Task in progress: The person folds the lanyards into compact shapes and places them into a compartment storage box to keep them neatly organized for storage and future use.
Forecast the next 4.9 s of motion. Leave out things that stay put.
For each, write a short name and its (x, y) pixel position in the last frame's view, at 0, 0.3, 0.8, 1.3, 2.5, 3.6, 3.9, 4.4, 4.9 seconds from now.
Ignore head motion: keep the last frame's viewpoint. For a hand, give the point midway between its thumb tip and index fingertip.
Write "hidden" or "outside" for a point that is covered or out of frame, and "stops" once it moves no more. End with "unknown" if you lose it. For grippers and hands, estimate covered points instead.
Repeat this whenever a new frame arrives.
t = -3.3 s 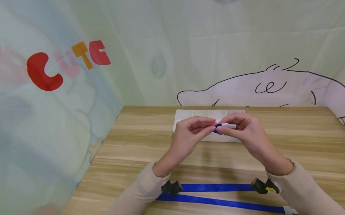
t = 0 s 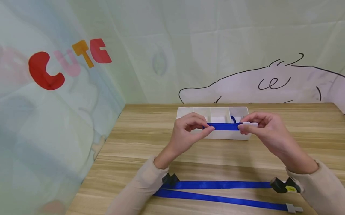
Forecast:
left hand: (203, 129) (202, 126) (200, 123) (202, 121) (208, 121) (213, 123) (213, 121) (213, 120) (212, 123)
right hand: (231, 125) (229, 125) (229, 124) (227, 123) (222, 123) (218, 122) (217, 122) (217, 121) (217, 125)

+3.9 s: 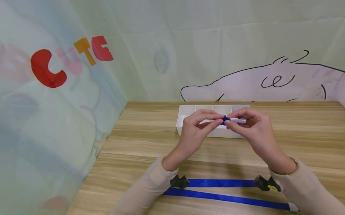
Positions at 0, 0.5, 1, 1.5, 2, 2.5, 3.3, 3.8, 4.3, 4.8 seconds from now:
blue lanyard with white clip: (226, 120) (226, 119) (225, 121) (226, 124) (226, 121) (225, 117) (225, 119) (227, 117) (229, 114) (230, 108)
left hand: (215, 120) (215, 118) (214, 121) (217, 124) (216, 123) (214, 119) (213, 118) (202, 110) (183, 102) (176, 102)
right hand: (219, 121) (219, 120) (219, 124) (219, 126) (218, 124) (217, 120) (219, 117) (220, 116) (222, 113) (224, 107)

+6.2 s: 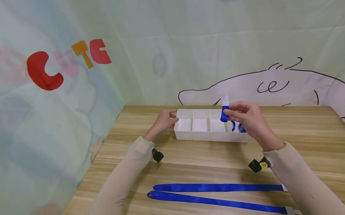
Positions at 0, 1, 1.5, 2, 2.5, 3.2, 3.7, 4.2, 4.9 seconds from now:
blue lanyard with white clip: (225, 112) (221, 121) (219, 126) (218, 128) (219, 127) stops
right hand: (217, 110) (212, 119) (211, 124) (211, 125) (213, 123) (209, 119) (210, 118) (213, 123) (226, 130)

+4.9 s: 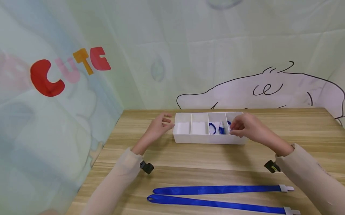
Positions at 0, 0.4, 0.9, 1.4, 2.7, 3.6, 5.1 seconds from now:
left hand: (167, 120) (165, 127) (167, 151) (165, 166) (162, 183) (160, 186) (151, 191)
right hand: (223, 132) (232, 138) (245, 150) (256, 162) (269, 182) (271, 185) (276, 186)

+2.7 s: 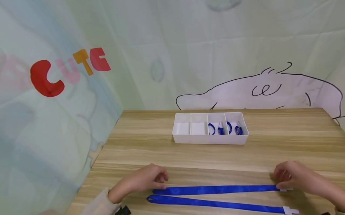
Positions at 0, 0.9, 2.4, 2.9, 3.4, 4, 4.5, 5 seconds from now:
blue lanyard with white clip: (219, 189) (220, 189) (221, 190) (221, 189) (221, 186) (220, 184) (220, 183) (218, 179)
left hand: (161, 183) (160, 186) (151, 191) (151, 190) (152, 186) (153, 183) (151, 180) (150, 174)
right hand: (268, 182) (269, 184) (274, 185) (275, 186) (274, 185) (272, 182) (270, 180) (269, 174)

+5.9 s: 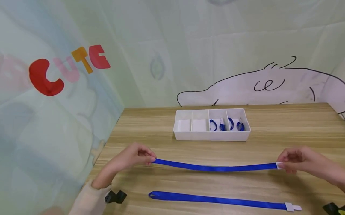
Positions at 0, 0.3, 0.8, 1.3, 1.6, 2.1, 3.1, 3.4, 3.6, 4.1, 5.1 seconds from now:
blue lanyard with white clip: (218, 169) (219, 163) (217, 160) (214, 158) (212, 157) (211, 159) (209, 159) (209, 156) (210, 154) (212, 147) (212, 141)
left hand: (149, 158) (150, 155) (153, 150) (157, 148) (160, 146) (168, 145) (186, 140) (193, 139) (197, 139) (205, 139) (205, 133)
right hand: (269, 163) (268, 160) (264, 154) (255, 150) (249, 148) (240, 147) (224, 143) (219, 140) (216, 140) (210, 139) (209, 133)

